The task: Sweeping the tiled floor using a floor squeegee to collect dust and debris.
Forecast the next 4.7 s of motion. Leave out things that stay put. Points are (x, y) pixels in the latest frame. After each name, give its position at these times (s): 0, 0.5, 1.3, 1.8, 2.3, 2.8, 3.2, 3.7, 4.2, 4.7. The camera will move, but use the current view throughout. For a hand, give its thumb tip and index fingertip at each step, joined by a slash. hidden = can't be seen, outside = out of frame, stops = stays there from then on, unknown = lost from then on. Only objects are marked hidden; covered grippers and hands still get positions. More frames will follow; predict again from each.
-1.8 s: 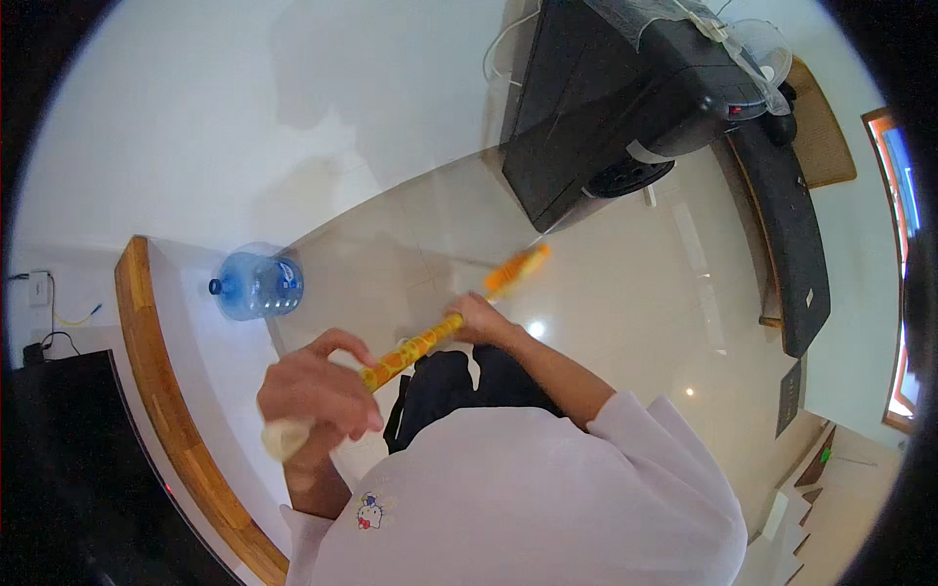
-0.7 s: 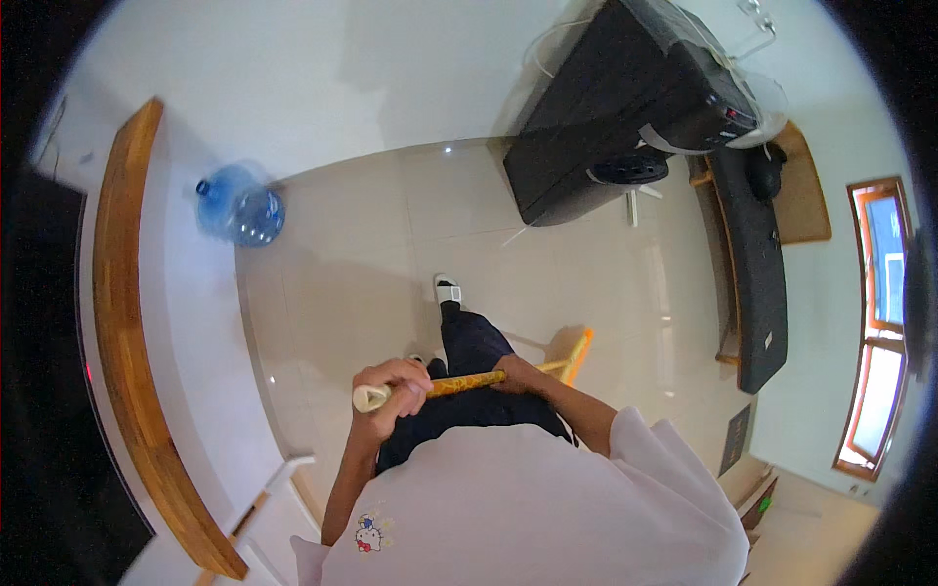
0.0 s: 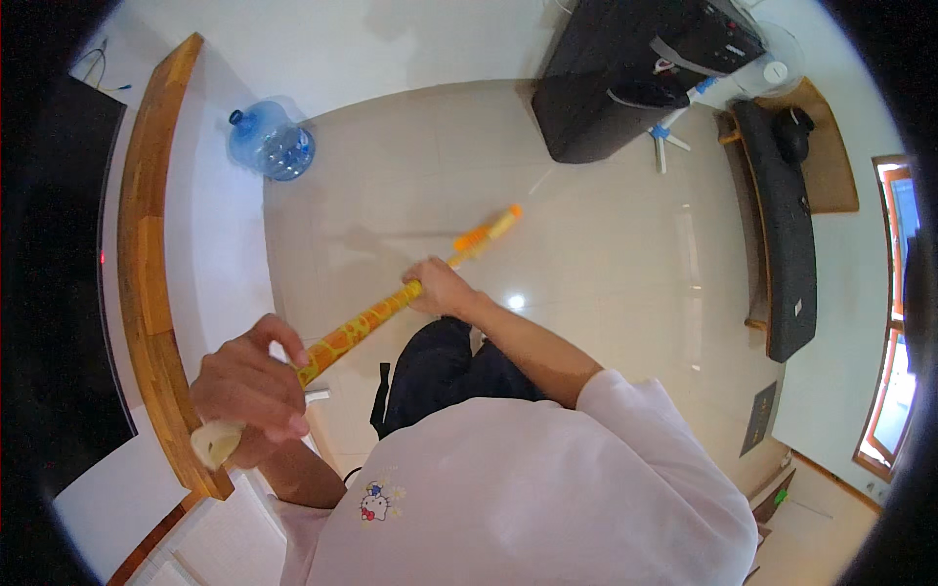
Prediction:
yellow and orange long-handled floor sweeper: (399, 299) (475, 415) (429, 456) (226, 467) (386, 416) (364, 300) (428, 254) (388, 213) (438, 249) (463, 180)
left hand: (297, 448)/(292, 430) (338, 536)/(320, 526) (331, 518)/(335, 517) outside (291, 464)/(294, 468) (199, 453)/(198, 445) (314, 318)/(321, 330) (135, 257)/(140, 250) (327, 202)/(317, 212) (343, 257)/(331, 267)
right hand: (414, 301)/(409, 283) (478, 388)/(479, 376) (466, 427)/(469, 419) (257, 433)/(250, 422) (425, 399)/(430, 392) (399, 282)/(402, 272) (443, 260)/(448, 253) (408, 245)/(411, 237) (456, 274)/(462, 266) (442, 212)/(441, 193)

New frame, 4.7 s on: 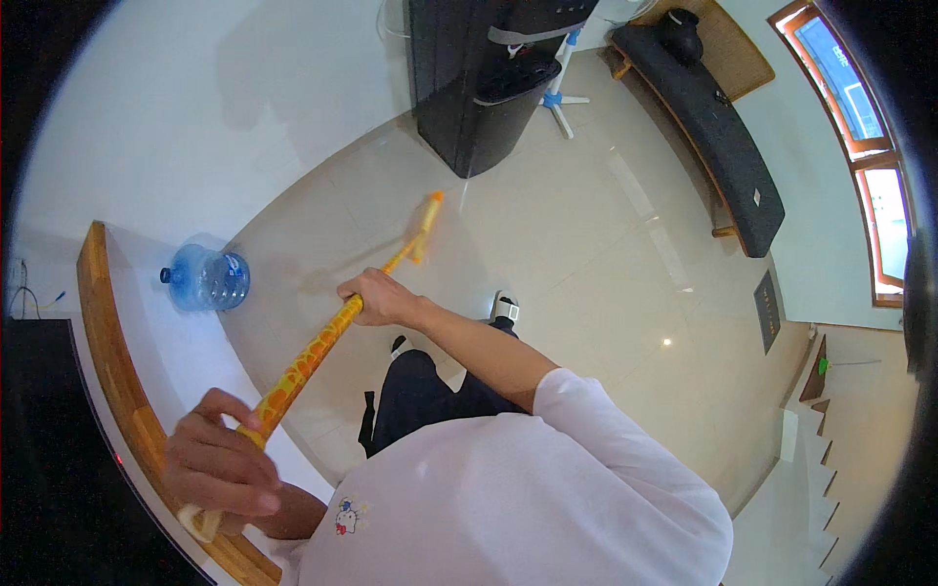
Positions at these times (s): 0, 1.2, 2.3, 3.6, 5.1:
yellow and orange long-handled floor sweeper: (342, 319) (635, 183) (690, 146) (730, 171) (740, 122)
left hand: (259, 514)/(260, 507) (666, 122)/(666, 128) (724, 87)/(719, 92) (792, 186)/(790, 193) (780, 93)/(778, 95)
right hand: (357, 320)/(349, 301) (603, 219)/(602, 212) (654, 180)/(650, 172) (684, 184)/(687, 178) (707, 154)/(704, 147)

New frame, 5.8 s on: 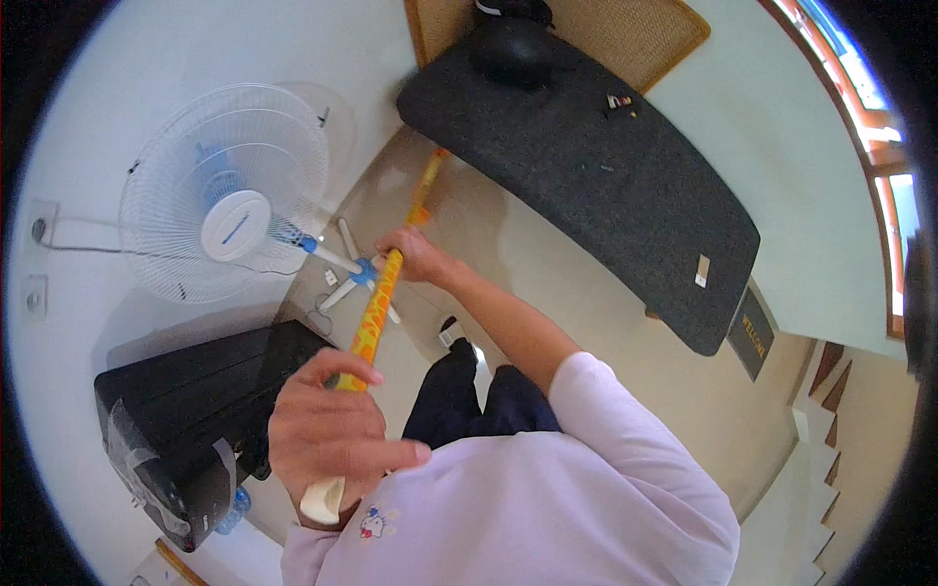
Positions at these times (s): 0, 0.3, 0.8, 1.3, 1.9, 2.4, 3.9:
yellow and orange long-handled floor sweeper: (388, 275) (483, 304) (638, 414) (606, 433) (594, 489) (568, 540) outside
left hand: (407, 462)/(417, 457) (472, 448)/(468, 436) (642, 441)/(652, 434) outside outside outside outside
right hand: (387, 266)/(394, 256) (466, 296)/(465, 277) (615, 405)/(616, 400) (547, 397)/(541, 378) (572, 445)/(576, 438) (555, 495)/(555, 487) outside

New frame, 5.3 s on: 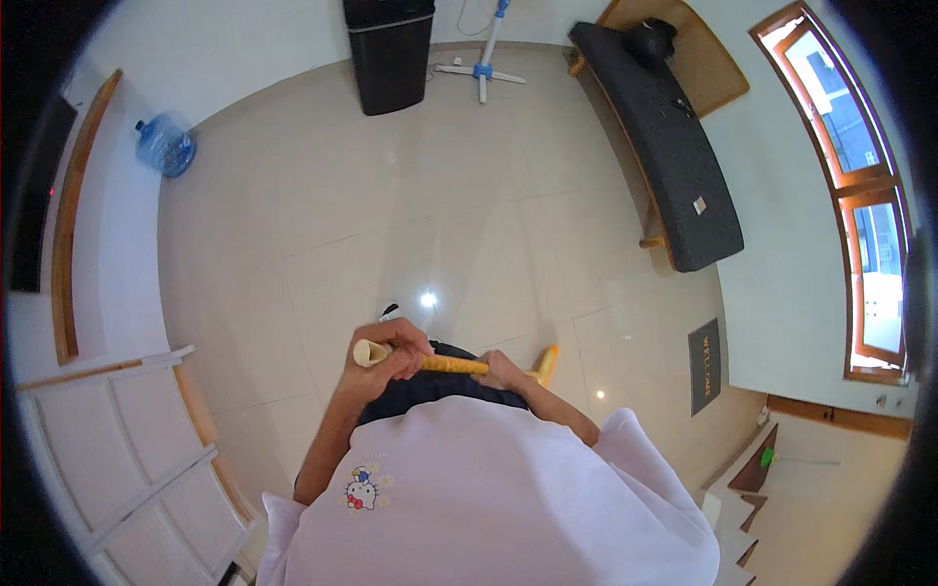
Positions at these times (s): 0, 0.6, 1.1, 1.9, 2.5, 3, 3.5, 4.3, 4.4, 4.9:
yellow and orange long-handled floor sweeper: (466, 366) (346, 350) (262, 372) (197, 299) (133, 191) (123, 189) (103, 185) (110, 231) (123, 243) (138, 249)
left hand: (404, 345)/(412, 339) (277, 520)/(280, 507) (151, 432)/(153, 429) (109, 306)/(111, 308) (68, 194)/(70, 192) (68, 188)/(68, 191) (43, 193)/(44, 194) (33, 245)/(35, 247) (48, 236)/(49, 239) (64, 231)/(66, 235)
right hand: (467, 371)/(468, 365) (369, 324)/(377, 313) (317, 357)/(320, 348) (255, 312)/(259, 306) (178, 212)/(180, 205) (164, 209)/(171, 205) (133, 211)/(136, 203) (143, 252)/(149, 241) (158, 266)/(164, 258) (182, 271)/(189, 266)

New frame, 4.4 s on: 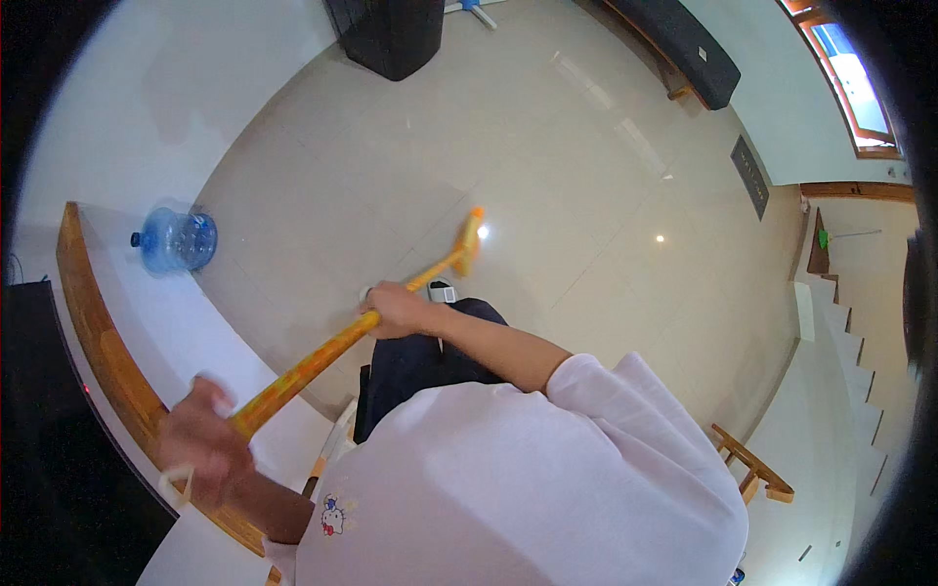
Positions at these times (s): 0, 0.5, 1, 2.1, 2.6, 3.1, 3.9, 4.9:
yellow and orange long-handled floor sweeper: (352, 334) (403, 315) (419, 346) (393, 499) (505, 465) (642, 368) (656, 237) (664, 136)
left hand: (225, 474)/(225, 474) (272, 419)/(279, 421) (326, 438)/(331, 443) outside outside (656, 458)/(653, 455) (689, 225)/(685, 231) (679, 78)/(683, 78)
right hand: (371, 334)/(366, 320) (419, 311)/(420, 299) (435, 338)/(435, 329) (379, 456)/(378, 446) (466, 422)/(460, 409) (606, 354)/(605, 348) (616, 254)/(615, 249) (638, 173)/(635, 170)

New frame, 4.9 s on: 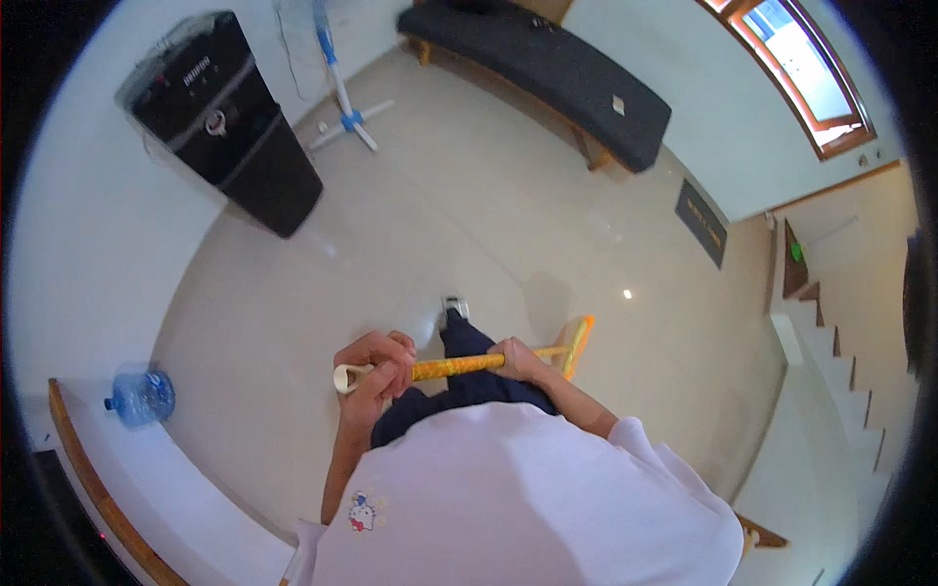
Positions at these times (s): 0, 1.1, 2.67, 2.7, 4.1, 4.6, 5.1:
yellow and orange long-handled floor sweeper: (478, 363) (462, 247) (518, 130) (522, 135) (636, 101) (638, 148) (644, 116)
left hand: (396, 376)/(403, 373) (355, 203)/(370, 208) (494, 45)/(489, 54) (501, 51)/(496, 64) (678, 35)/(669, 46) (653, 71)/(653, 82) (690, 61)/(686, 64)
right hand: (490, 369)/(490, 362) (475, 280)/(478, 274) (500, 183)/(497, 178) (512, 188)/(509, 184) (597, 143)/(594, 137) (608, 192)/(607, 190) (605, 158)/(602, 154)

